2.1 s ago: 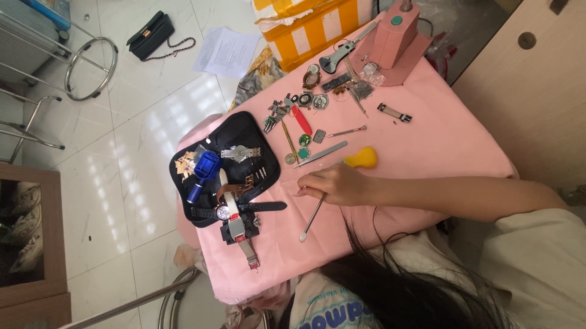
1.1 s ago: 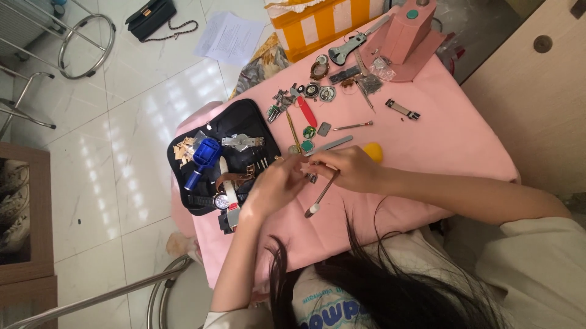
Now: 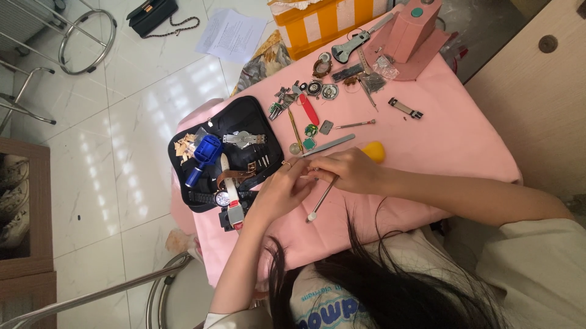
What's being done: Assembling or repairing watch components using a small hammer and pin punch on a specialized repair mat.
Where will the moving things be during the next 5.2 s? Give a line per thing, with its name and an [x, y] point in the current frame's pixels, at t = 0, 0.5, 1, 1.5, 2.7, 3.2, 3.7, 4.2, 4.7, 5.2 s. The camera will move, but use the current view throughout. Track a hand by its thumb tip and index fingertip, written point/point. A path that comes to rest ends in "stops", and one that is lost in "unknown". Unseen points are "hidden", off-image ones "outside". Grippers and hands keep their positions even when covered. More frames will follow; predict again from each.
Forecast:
small watchmaker's hammer with white tip: [324, 195] [323, 192] [319, 190] [316, 194] [319, 147] [317, 147] [320, 152] [322, 156] [323, 151] [321, 150]
left hand: [312, 189]/[314, 166] [314, 190]/[314, 172] [313, 186]/[314, 166] [313, 185]/[321, 175] [320, 172]/[322, 175] [317, 175]/[324, 170] [317, 175]/[324, 170] [317, 175]/[324, 169] [317, 173]/[323, 171] [317, 175]/[319, 177]
right hand: [313, 173]/[312, 169] [312, 170]/[312, 165] [309, 170]/[311, 165] [307, 172]/[308, 170] [342, 145]/[334, 145] [337, 142]/[337, 143] [335, 144]/[339, 145] [338, 147]/[341, 147] stops

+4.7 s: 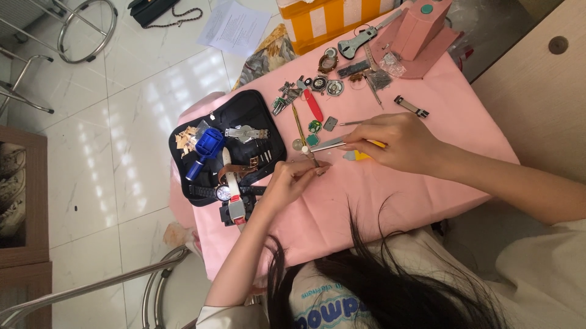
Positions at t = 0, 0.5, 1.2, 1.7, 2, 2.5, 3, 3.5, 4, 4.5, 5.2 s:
right hand: [348, 143]/[349, 144] [347, 145]/[346, 145] [342, 145]/[342, 146] [343, 144]/[339, 145] [344, 144]/[341, 144] [342, 141]/[340, 142] [345, 147]/[342, 146] [346, 143]/[346, 144] [345, 151]/[345, 151] [344, 154]/[344, 154] [339, 158]/[337, 151]

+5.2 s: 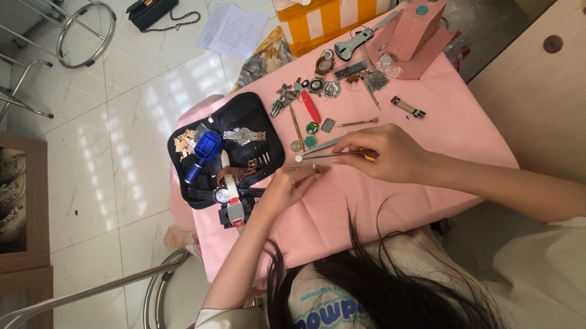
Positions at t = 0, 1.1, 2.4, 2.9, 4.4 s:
small watchmaker's hammer with white tip: [324, 156] [311, 173] [331, 151] stops
small metal watch band link piece: [317, 168] hidden [315, 171] [313, 173] [288, 181]
left hand: [323, 174]/[327, 170] [308, 181]/[319, 170] [312, 187]/[310, 172] [309, 184]/[309, 172] [290, 182]/[285, 180]
right hand: [336, 160]/[333, 153] [324, 169]/[321, 163] [336, 157]/[344, 153] [335, 158]/[343, 154] [334, 162]/[342, 158]

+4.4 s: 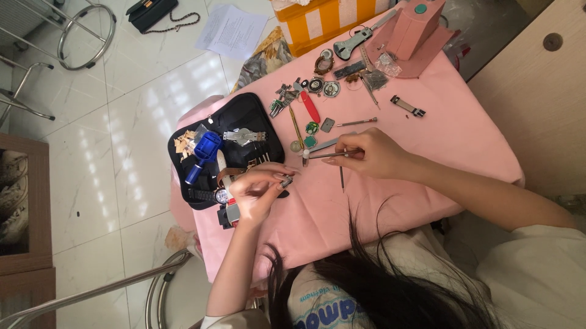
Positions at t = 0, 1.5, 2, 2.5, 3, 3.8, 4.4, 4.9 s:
small metal watch band link piece: [287, 182] [279, 185] [280, 184] [281, 183] [299, 171] [326, 182] stops
left hand: [289, 182]/[283, 181] [284, 189]/[273, 184] [287, 189]/[275, 182] [290, 189]/[279, 180] [306, 179]/[300, 164] [321, 183]/[321, 173] [323, 191]/[327, 178] [321, 182]/[326, 165]

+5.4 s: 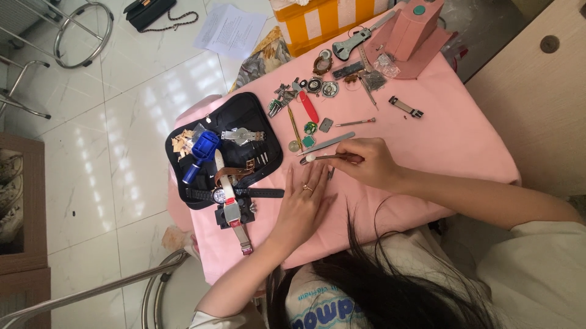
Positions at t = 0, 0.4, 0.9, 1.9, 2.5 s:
small metal watch band link piece: [326, 177] [327, 174] [329, 170] [338, 158] [340, 158]
left hand: [333, 197]/[328, 166] [339, 202]/[330, 166] [323, 189]/[330, 160] [331, 170]/[339, 165] [332, 170]/[338, 160]

